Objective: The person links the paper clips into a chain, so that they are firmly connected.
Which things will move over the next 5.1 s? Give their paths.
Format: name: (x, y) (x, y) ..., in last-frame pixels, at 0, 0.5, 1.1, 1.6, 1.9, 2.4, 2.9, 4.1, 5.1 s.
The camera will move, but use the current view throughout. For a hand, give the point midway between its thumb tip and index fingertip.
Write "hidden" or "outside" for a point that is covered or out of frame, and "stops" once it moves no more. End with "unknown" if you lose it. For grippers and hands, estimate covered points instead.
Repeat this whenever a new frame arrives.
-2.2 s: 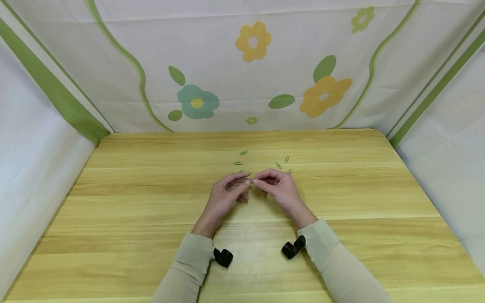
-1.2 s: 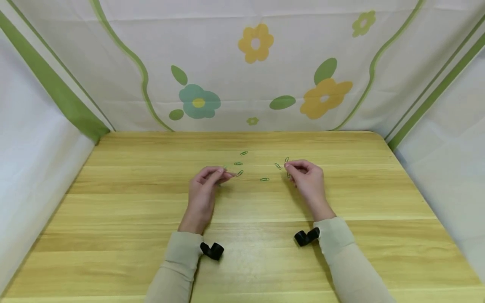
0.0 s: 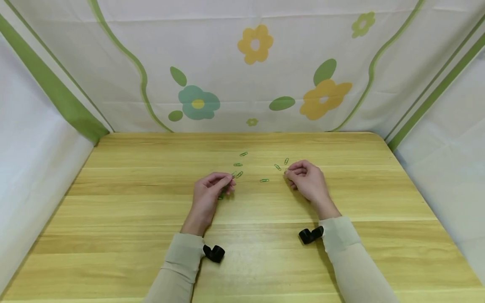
green paper clip chain: (224, 192) (230, 193) (236, 193) (236, 193) (236, 193) (236, 193) (237, 192) (246, 182) (241, 194)
green paper clip: (285, 173) (269, 174) (252, 172) (248, 176) (248, 176) (249, 178) (249, 179) (256, 175) (247, 181)
left hand: (232, 177) (239, 180) (244, 181) (244, 181) (243, 180) (243, 180) (242, 180) (243, 179) (246, 185)
right hand: (287, 171) (272, 172) (253, 174) (250, 177) (250, 177) (251, 180) (250, 180) (260, 172) (262, 175)

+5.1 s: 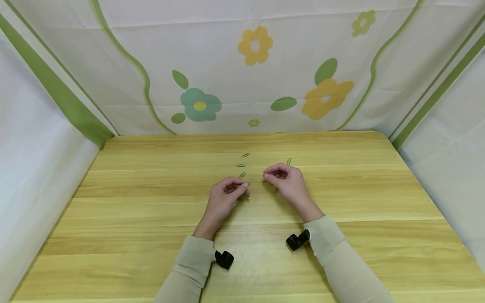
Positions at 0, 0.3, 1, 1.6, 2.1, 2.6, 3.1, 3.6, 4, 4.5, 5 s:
green paper clip: hidden (266, 180) (266, 180) (264, 181) (264, 181) (263, 175) (260, 174) (258, 175) (256, 177) (253, 179) (251, 181)
right hand: (265, 175) (271, 175) (268, 181) (267, 182) (268, 183) (267, 178) (264, 174) (260, 174) (257, 175) (254, 176) (252, 181)

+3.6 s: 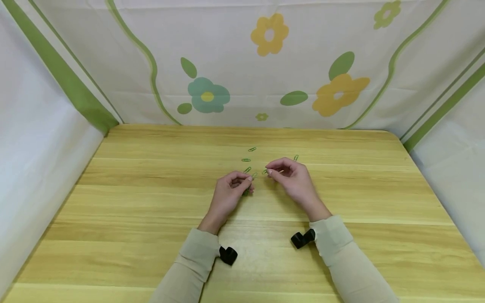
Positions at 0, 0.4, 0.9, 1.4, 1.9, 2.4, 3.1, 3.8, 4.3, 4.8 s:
green paper clip chain: (246, 192) (248, 191) (248, 191) (248, 192) (249, 192) (248, 191) (253, 181) (253, 181) (253, 181) (245, 184)
green paper clip: (265, 171) (263, 173) (260, 175) (258, 177) (257, 179) (258, 179) (262, 175) stops
right hand: (268, 170) (264, 171) (261, 172) (258, 177) (256, 181) (260, 182) (265, 175) (266, 175) (267, 174) (263, 177)

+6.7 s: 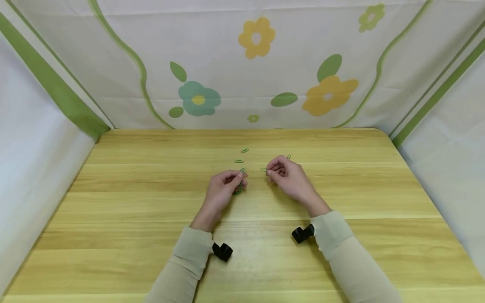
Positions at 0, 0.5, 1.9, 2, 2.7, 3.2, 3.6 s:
green paper clip: (264, 170) (255, 173) (249, 177) (250, 177) (250, 180) (254, 177) (256, 175)
right hand: (268, 172) (257, 173) (250, 176) (250, 177) (250, 183) (257, 178) (260, 175)

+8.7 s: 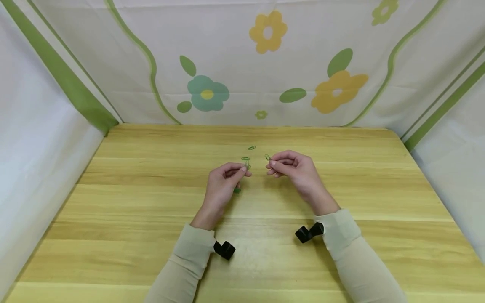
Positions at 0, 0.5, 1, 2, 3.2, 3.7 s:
green paper clip chain: (238, 189) (242, 190) (242, 190) (240, 191) (238, 191) (225, 184)
green paper clip: (268, 158) (262, 162) (257, 165) (259, 167) (251, 167) (224, 156)
left hand: (247, 168) (252, 170) (254, 174) (250, 171) (246, 174) (223, 160)
right hand: (271, 162) (265, 166) (261, 168) (263, 169) (254, 167) (249, 169)

